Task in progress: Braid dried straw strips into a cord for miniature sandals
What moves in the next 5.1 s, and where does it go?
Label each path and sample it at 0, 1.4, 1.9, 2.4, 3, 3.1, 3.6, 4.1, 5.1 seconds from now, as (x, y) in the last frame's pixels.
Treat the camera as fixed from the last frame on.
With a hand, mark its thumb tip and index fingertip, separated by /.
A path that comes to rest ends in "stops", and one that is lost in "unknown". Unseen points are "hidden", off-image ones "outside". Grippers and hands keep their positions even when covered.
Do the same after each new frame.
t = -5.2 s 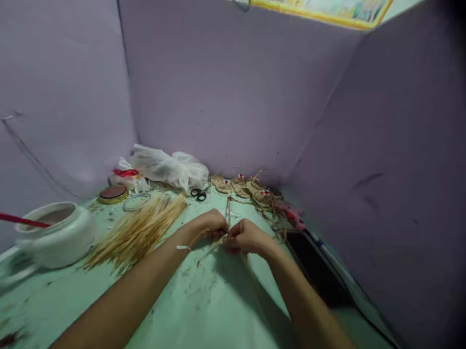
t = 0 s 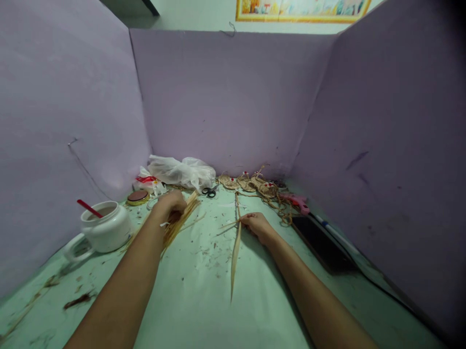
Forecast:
long dried straw strip: hidden hidden hidden (211, 225) (210, 228) (209, 230) (212, 245) (211, 251) (260, 267)

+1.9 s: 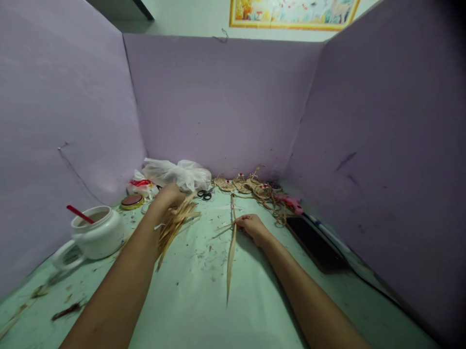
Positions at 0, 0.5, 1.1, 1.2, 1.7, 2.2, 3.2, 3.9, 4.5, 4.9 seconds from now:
long dried straw strip: hidden (206, 227) (206, 230) (205, 233) (208, 248) (207, 254) (255, 269) (233, 264) stops

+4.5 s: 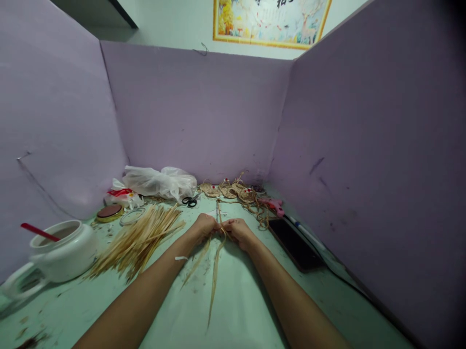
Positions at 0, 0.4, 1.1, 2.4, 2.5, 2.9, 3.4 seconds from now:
long dried straw strip: (215, 276) (215, 275) (214, 279) (201, 279) (201, 280) (200, 282) hidden

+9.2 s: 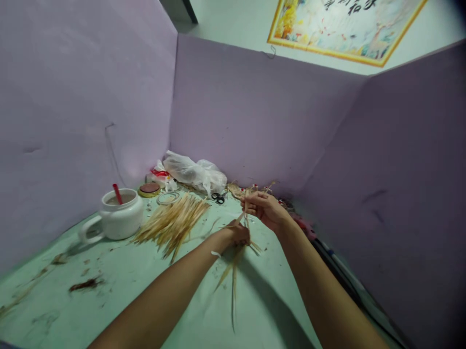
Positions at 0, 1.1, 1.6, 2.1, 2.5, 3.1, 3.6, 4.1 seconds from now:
right hand: (246, 199)/(251, 201) (255, 238)/(255, 239) (255, 238)/(256, 240) (251, 241)/(252, 242) (252, 241)/(255, 243) (252, 240)/(255, 244) (251, 238)/(253, 241) (255, 237)/(252, 241)

